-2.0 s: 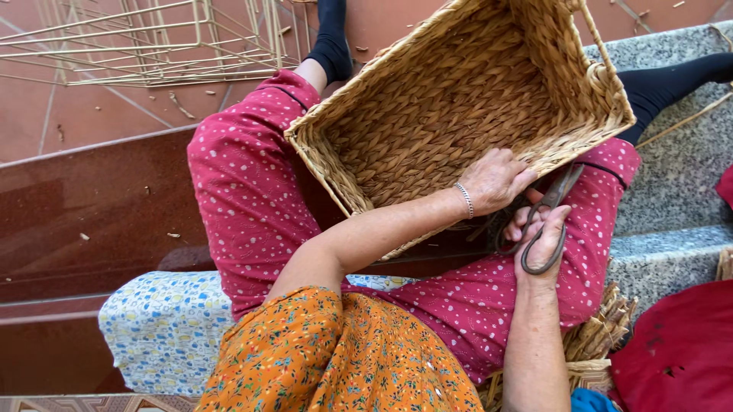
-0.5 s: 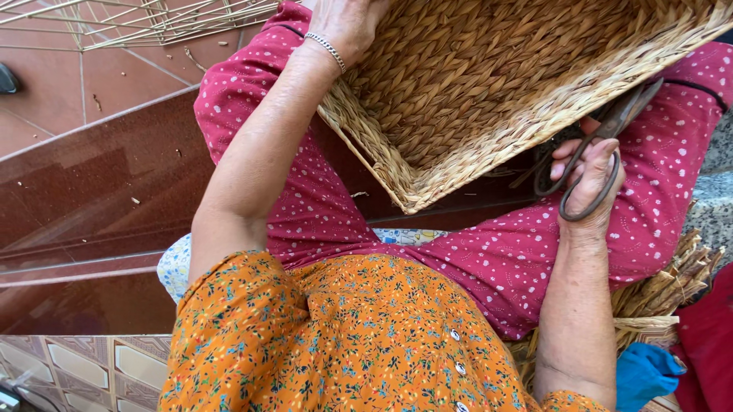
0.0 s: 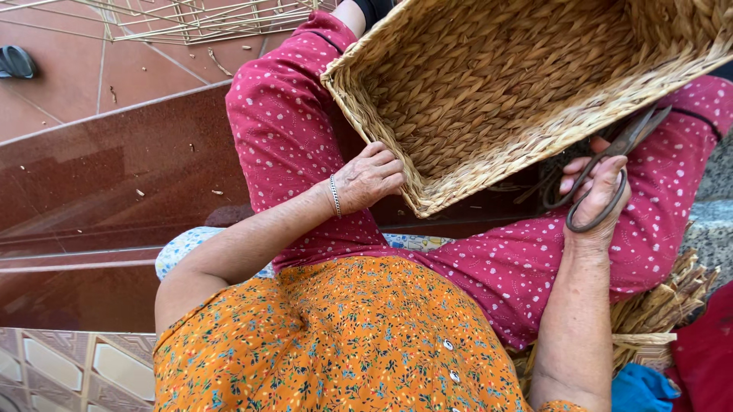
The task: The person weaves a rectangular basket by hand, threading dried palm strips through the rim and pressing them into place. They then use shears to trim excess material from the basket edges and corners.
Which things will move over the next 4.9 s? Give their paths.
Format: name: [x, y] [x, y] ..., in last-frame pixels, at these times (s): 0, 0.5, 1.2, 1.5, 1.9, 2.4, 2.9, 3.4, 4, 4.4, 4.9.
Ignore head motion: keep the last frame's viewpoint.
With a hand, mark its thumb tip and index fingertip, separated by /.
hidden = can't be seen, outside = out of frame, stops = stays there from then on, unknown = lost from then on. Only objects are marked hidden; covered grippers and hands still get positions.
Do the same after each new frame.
rectangular woven basket: [504, 80] [516, 73] [524, 64] [524, 64] [504, 68] [495, 78] [499, 92] [500, 92] [555, 101] [688, 59] [610, 141]
metal shears: [613, 154] [620, 162] [389, 148] [380, 147] [391, 142] [413, 147] [574, 214] [662, 148] outside outside [712, 302]
left hand: [399, 195]/[399, 182] [374, 156]/[376, 128] [338, 104]/[351, 90] [341, 103]/[350, 88] [336, 91]/[330, 83] [288, 47]/[297, 57] [352, 79]/[351, 66] [395, 71]/[388, 20] [503, 19]/outside [462, 44]/outside [424, 129]/[443, 75]
right hand: [629, 160]/[594, 146] [613, 165]/[610, 145] [381, 161]/[383, 122] [376, 163]/[378, 124] [374, 162]/[392, 120] [397, 164]/[415, 125] [566, 199]/[564, 189] [668, 140]/[645, 124] outside outside [716, 307]/[716, 250]

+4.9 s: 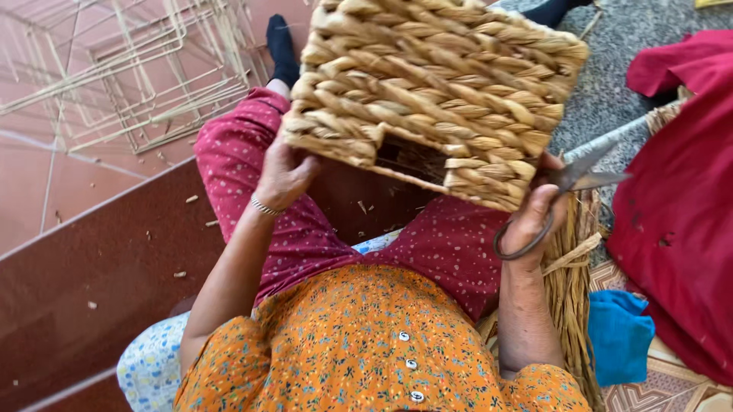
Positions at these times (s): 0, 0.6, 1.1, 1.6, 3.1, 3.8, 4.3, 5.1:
rectangular woven basket: [429, 109] [421, 101] [419, 104] [417, 103] [427, 102] [442, 118] [409, 87] [397, 114]
metal shears: [555, 189] [532, 221] [518, 261] [523, 254] [617, 198] [582, 134] [472, 206] [475, 161]
left hand: [315, 150]/[309, 109] [426, 213]/[455, 192] [430, 208]/[458, 190] [433, 217]/[458, 195] [345, 125]/[326, 91] [353, 63]/outside [297, 138]/[291, 106] [303, 148]/[299, 141]
right hand: [551, 188]/[542, 155] [501, 238]/[540, 196] [502, 279]/[522, 227] [507, 279]/[519, 224] [602, 205]/[586, 180] [576, 142]/[558, 139] [470, 203]/[464, 187] [460, 155]/[471, 145]

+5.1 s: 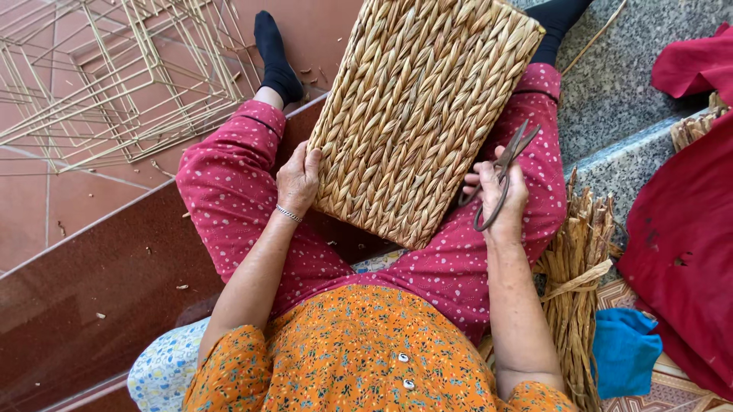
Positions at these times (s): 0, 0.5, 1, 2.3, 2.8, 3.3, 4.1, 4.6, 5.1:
rectangular woven basket: [418, 114] [416, 116] [396, 128] [400, 134] [406, 131] [406, 132] [458, 81] [433, 105] [425, 122]
metal shears: [502, 169] [502, 151] [456, 160] [436, 161] [548, 142] [524, 132] [598, 164] [559, 203] [551, 213]
left hand: [316, 149]/[312, 140] [314, 152]/[302, 130] [431, 103]/[441, 92] [432, 100]/[428, 101] [327, 24]/outside [348, 31]/[337, 29] [333, 60]/[317, 10] [304, 171]/[296, 105] [298, 188]/[287, 133]
right hand: [486, 164]/[497, 151] [496, 149]/[493, 137] [484, 153]/[437, 149] [455, 144]/[414, 163] [563, 133]/[535, 121] [518, 124]/[516, 114] [599, 164]/[602, 126] [555, 205]/[555, 174] [543, 218]/[552, 181]

